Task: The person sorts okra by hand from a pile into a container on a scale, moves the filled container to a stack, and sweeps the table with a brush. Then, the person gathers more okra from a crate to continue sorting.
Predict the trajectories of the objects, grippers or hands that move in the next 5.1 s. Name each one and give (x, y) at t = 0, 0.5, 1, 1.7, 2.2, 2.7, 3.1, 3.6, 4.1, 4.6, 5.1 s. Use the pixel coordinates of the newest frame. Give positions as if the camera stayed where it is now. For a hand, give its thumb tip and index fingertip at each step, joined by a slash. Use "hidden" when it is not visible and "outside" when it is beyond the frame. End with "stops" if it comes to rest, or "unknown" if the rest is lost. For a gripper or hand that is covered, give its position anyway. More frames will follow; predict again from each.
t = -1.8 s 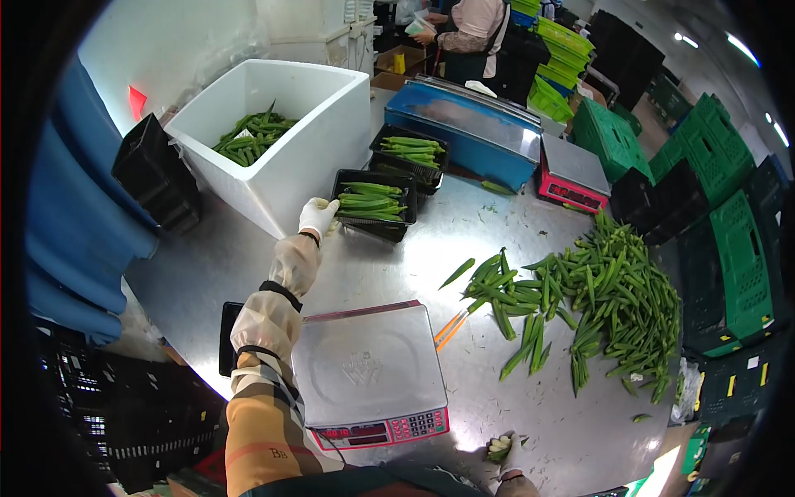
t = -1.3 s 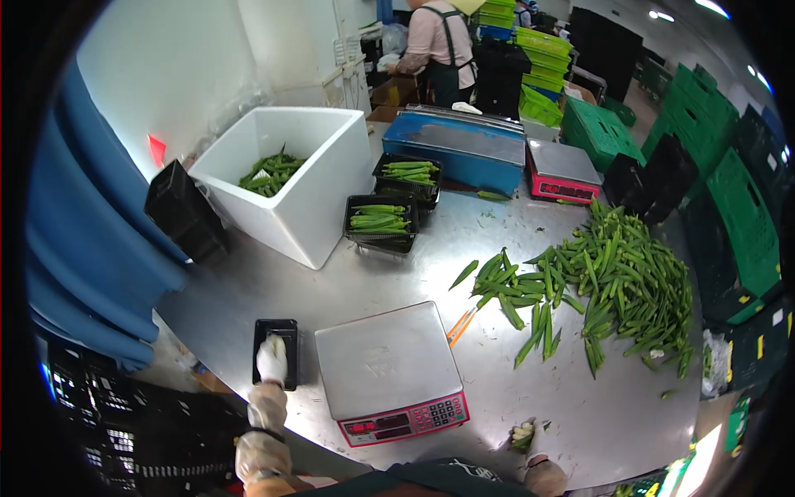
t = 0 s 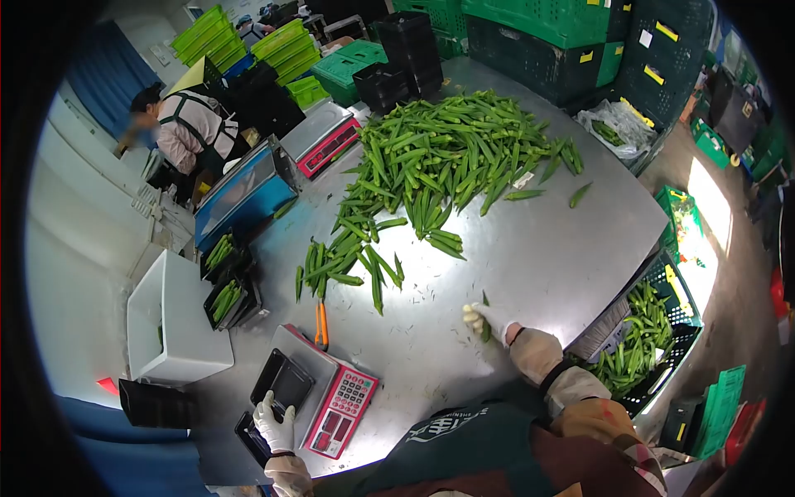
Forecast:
small handful of okra: (482, 323) (464, 166) (588, 211) (574, 194) (536, 181) hidden hidden hidden hidden hidden hidden
heap of okra pods: hidden hidden hidden hidden hidden hidden (488, 160) (499, 170) (452, 223) (448, 274) (457, 297)
left hand: (294, 413)/(271, 394) (345, 380)/(338, 363) (368, 326)/(361, 311) (476, 286)/(470, 264) (454, 296)/(445, 280) (406, 273)/(396, 265) (418, 214)/(411, 204) (482, 164)/(463, 150) (442, 234)/(432, 226) (441, 307)/(426, 279) (457, 374)/(444, 350)
right hand: (474, 305)/(466, 310) (453, 166)/(459, 157) (585, 208)/(587, 204) (566, 193)/(572, 187) (534, 181)/(534, 179) (648, 245)/(653, 242) (558, 144)/(570, 151) (520, 162)/(519, 161) (468, 226)/(458, 221) (458, 264)/(451, 240) (499, 281)/(493, 262)

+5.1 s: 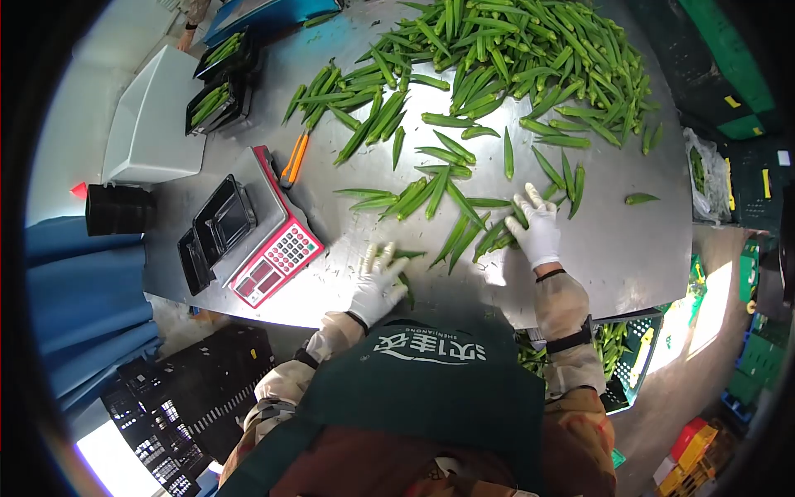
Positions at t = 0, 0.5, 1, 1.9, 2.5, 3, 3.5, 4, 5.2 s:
bunch of okra pods: hidden (441, 232) (551, 290) (560, 262) (566, 240) (544, 273) (526, 250) (444, 255) (256, 221)
small handful of okra: hidden (397, 274) (404, 292) (422, 245) (463, 206) (475, 214) (411, 197) (414, 244) hidden
left hand: (405, 291)/(406, 258) (350, 276)/(344, 262) (396, 290)/(405, 279) (421, 265)/(421, 245) (454, 230)/(449, 207) (467, 226)/(461, 206) (399, 208)/(388, 190) (420, 270)/(438, 251) (204, 246)/(217, 222)
right hand: (509, 222)/(516, 197) (444, 254)/(443, 232) (550, 290)/(542, 281) (552, 258)/(558, 254) (562, 226)/(564, 222) (535, 271)/(553, 262) (512, 261)/(535, 249) (463, 259)/(453, 247) (238, 222)/(234, 224)

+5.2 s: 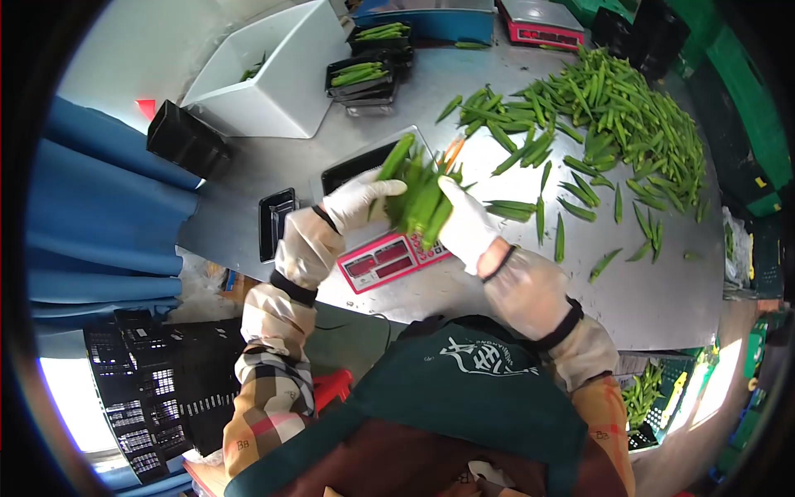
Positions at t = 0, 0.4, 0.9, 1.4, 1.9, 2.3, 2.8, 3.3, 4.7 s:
bunch of okra pods: (419, 195) (370, 186) stops
okra pod: hidden hidden (517, 260) (517, 260) (517, 260) (520, 261) (492, 214) (358, 183) hidden
okra pod: hidden hidden hidden hidden hidden hidden (346, 178) (282, 167) hidden
left hand: (401, 186)/(412, 171) (341, 171)/(345, 146) (473, 295)/(473, 251) (353, 196)/(355, 197) (361, 202)/(358, 199) (364, 202)/(355, 197) (365, 207)/(358, 197) (276, 195)/(275, 187) (371, 212)/(360, 193)
right hand: (444, 179)/(428, 182) (407, 179)/(393, 184) (559, 266)/(553, 260) (604, 396)/(598, 398) (613, 367)/(616, 364) (546, 280)/(550, 266) (509, 234)/(511, 221) (401, 188)/(392, 160) (602, 270)/(614, 269)

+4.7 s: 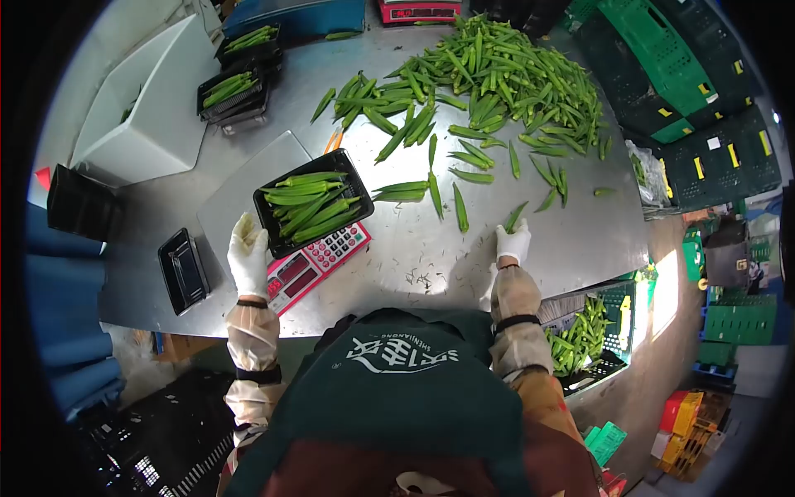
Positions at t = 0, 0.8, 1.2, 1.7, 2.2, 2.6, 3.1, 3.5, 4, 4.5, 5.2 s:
black plastic tray: (313, 204) (313, 204) (313, 204) (312, 203) (237, 101) (230, 82) (222, 94) (220, 98) (225, 85) stops
bunch of okra pods: (311, 205) (311, 205) (311, 205) (309, 203) (235, 102) (228, 81) (219, 95) (218, 99) (224, 84) (225, 92) (223, 86)
okra pod: (514, 217) (370, 194) hidden hidden hidden hidden hidden hidden hidden hidden hidden
left hand: (262, 234)/(247, 216) (230, 256)/(219, 246) (215, 243)/(208, 233) (280, 239)/(275, 230) (202, 134)/(206, 132) (200, 100)/(200, 104) (193, 118)/(191, 118) (205, 128)/(206, 129) (231, 101)/(226, 104) (225, 118)/(227, 108) (199, 274)/(200, 278)
right hand: (512, 227)/(524, 223) (388, 190)/(381, 176) (460, 254)/(457, 246) (461, 251)/(456, 245) (461, 251)/(458, 251) (464, 251)/(458, 250) (469, 251)/(464, 254) (463, 250)/(457, 252) stops

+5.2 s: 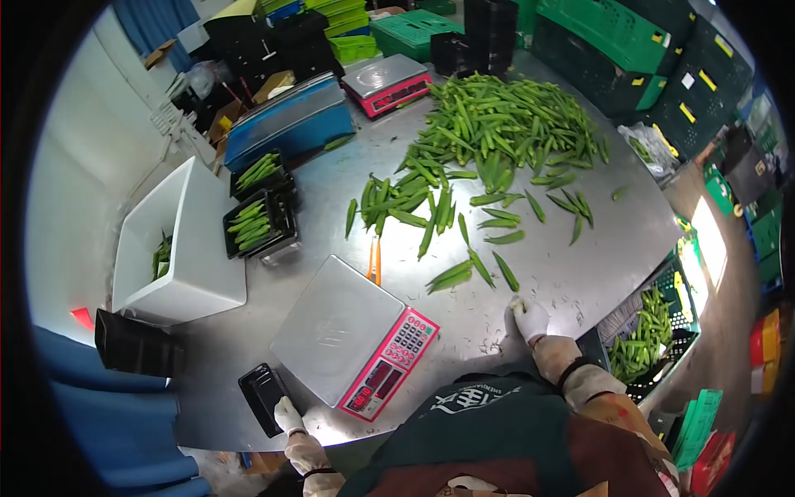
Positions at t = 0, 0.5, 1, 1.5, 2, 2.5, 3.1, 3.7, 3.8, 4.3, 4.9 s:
black plastic tray: (265, 398) (263, 394) (322, 330) (317, 335) stops
heap of okra pods: hidden hidden hidden hidden (523, 156) (499, 152) (519, 204) (529, 230) (524, 242) (529, 272) (514, 274)
left hand: (283, 396)/(283, 399) (270, 400)/(263, 402) (357, 363)/(348, 344) (490, 278)/(483, 244) (464, 154)/(450, 135) (493, 139)/(484, 119) (532, 229)/(522, 211) (525, 223)/(525, 199) (529, 238)/(532, 211) (526, 289)/(517, 259) (500, 306)/(490, 279)
right hand: (518, 305)/(518, 306) (517, 305)/(518, 307) (519, 309)/(516, 308) (526, 303)/(520, 302) (585, 158)/(582, 154) (510, 134)/(514, 109) (553, 205)/(540, 183) (562, 208)/(560, 187) (541, 235)/(539, 207) (580, 265)/(583, 240) (580, 265)/(583, 249)

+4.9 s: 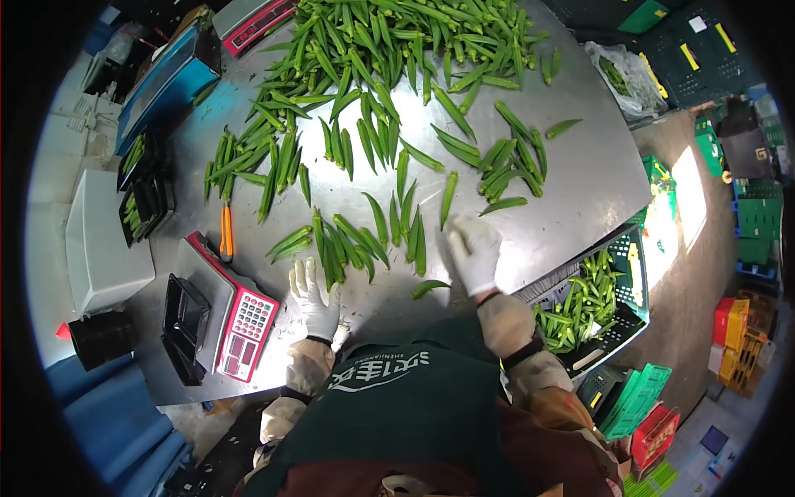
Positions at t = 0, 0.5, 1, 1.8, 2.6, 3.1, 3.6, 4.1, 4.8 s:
okra pod: (503, 205) (487, 192) (480, 215) hidden hidden hidden hidden hidden hidden
small handful of okra: hidden hidden hidden hidden (405, 240) (467, 264) (454, 277) (465, 270) (473, 251)
small handful of okra: hidden hidden hidden hidden hidden (324, 268) (307, 279) (369, 263) (317, 243)
left hand: (335, 288)/(311, 262) (336, 292)/(320, 267) (346, 289)/(335, 264) (307, 271)/(302, 261) (315, 286)/(309, 275) (331, 278)/(321, 265) (322, 287)/(318, 279) (361, 267)/(371, 254) (334, 247)/(332, 246)
right hand: (454, 240)/(461, 217) (483, 204)/(490, 184) (482, 226)/(490, 214) (489, 271)/(487, 265) (406, 232)/(398, 235) (447, 270)/(445, 270) (442, 273)/(433, 263) (457, 263)/(447, 258) (460, 256)/(465, 241)

